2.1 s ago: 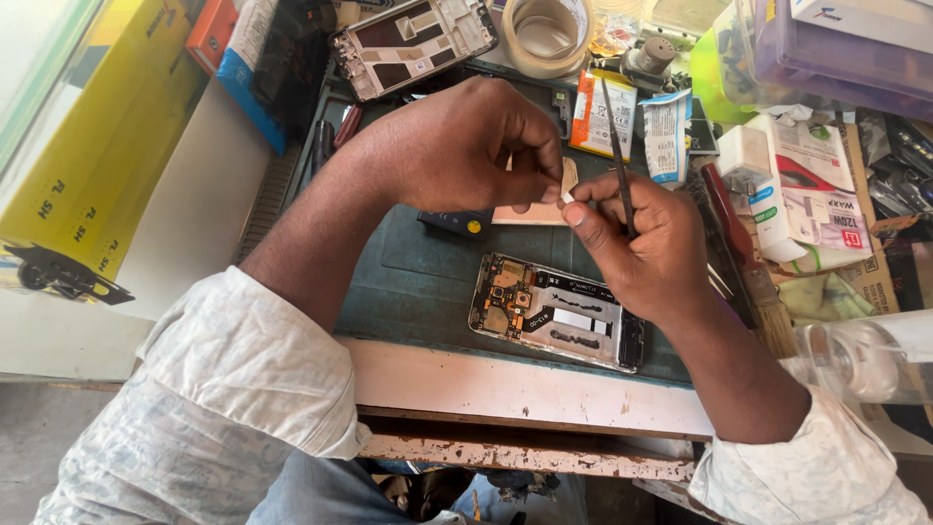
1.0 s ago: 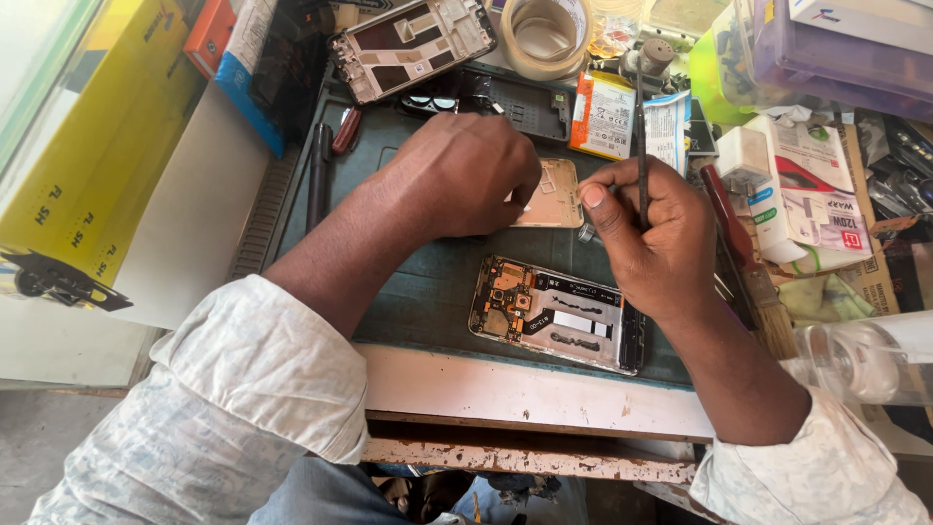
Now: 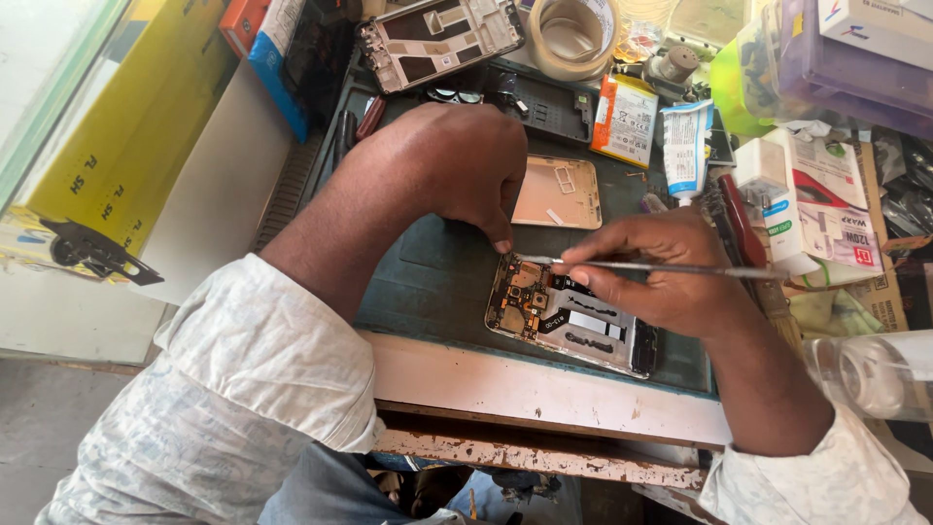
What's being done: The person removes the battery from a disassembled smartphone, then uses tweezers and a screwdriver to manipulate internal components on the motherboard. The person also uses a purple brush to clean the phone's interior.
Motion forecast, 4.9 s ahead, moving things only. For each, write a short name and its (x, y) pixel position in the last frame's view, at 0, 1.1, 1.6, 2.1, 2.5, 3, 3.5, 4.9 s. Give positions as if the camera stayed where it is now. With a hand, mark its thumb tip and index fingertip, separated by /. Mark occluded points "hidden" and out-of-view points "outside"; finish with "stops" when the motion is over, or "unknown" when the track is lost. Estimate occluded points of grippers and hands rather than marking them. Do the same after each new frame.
thin metal pry tool: (653, 267) (661, 275) (665, 272) (671, 270) (672, 266) (671, 264) (695, 253) (676, 279)
left hand: (496, 248)/(491, 214) (496, 258)/(492, 221) (493, 257)/(490, 220) (496, 257)/(489, 220) (495, 256)/(492, 219) (494, 254)/(492, 219) (557, 250)/(550, 233) (492, 263)/(477, 236)
right hand: (585, 275)/(578, 259) (579, 285)/(583, 271) (580, 284)/(578, 269) (580, 282)/(581, 269) (582, 278)/(585, 268) (591, 276)/(592, 266) (617, 257)/(616, 241) (595, 288)/(590, 274)

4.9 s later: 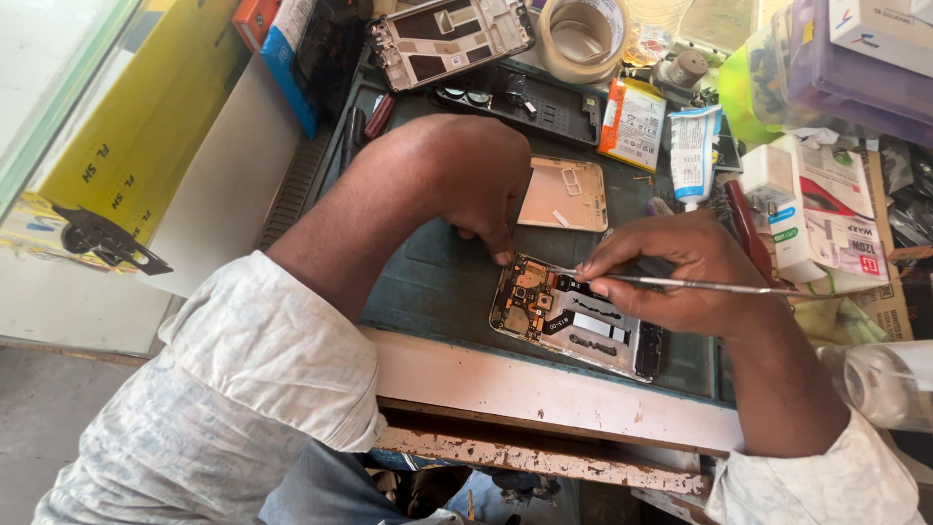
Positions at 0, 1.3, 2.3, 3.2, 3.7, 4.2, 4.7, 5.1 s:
thin metal pry tool: (682, 283) (669, 293) (667, 294) (657, 290) (659, 292) (656, 292) (669, 286) (667, 287)
left hand: (498, 263)/(483, 235) (500, 270)/(489, 233) (498, 269)/(487, 230) (498, 268)/(489, 233) (497, 270)/(487, 236) (498, 269)/(488, 235) (502, 270)/(497, 240) (537, 266)/(533, 252)
right hand: (600, 291)/(596, 277) (588, 299)/(594, 290) (587, 297)/(587, 285) (580, 291)/(580, 282) (579, 293)/(582, 286) (577, 292)/(581, 283) (589, 287)/(597, 277) (586, 283)/(594, 273)

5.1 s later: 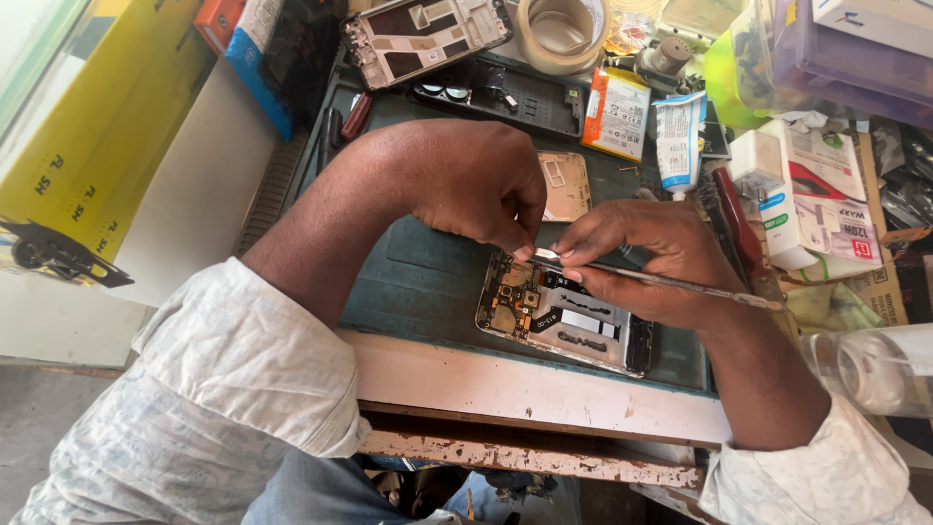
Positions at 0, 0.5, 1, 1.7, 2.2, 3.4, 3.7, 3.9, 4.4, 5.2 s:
left hand: (522, 261)/(518, 246) (490, 271)/(484, 258) (476, 276)/(457, 246) (476, 276)/(476, 235) stops
right hand: (573, 276)/(581, 266) (584, 283)/(594, 272) (579, 290)/(583, 278) (580, 292)/(592, 282) (580, 288)/(598, 275) (568, 287)/(588, 276) (570, 290)/(589, 275) (567, 283)/(582, 276) stops

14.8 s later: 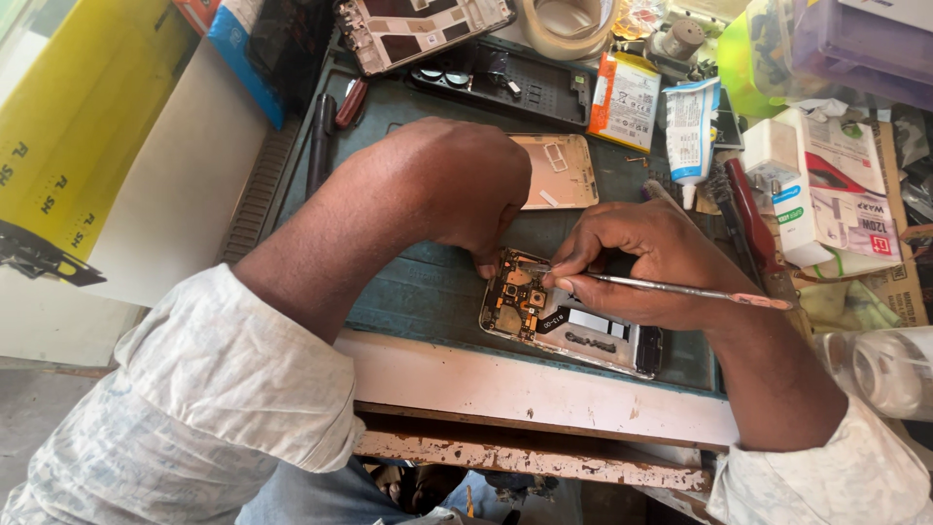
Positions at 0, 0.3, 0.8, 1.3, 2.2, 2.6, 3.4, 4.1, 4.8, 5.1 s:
thin metal pry tool: (662, 287) (666, 284) (671, 281) (678, 282) (681, 279) (683, 278) (675, 252) (701, 165) (615, 171) (611, 168)
left hand: (481, 277)/(480, 235) (479, 275)/(480, 234) (519, 294)/(514, 253) (486, 257)/(477, 250) (482, 283)/(478, 246) (484, 282)/(481, 245) (484, 281)/(480, 243) (546, 240)/(515, 231) (481, 282)/(464, 251) (480, 282)/(465, 256)
right hand: (568, 285)/(584, 275) (574, 286)/(593, 277) (576, 282)/(585, 273) (588, 290)/(602, 277) (583, 289)/(604, 277) (578, 286)/(596, 278) (585, 267)/(569, 251) (630, 195)/(617, 176) (575, 217)/(593, 174) (568, 215)/(587, 172)

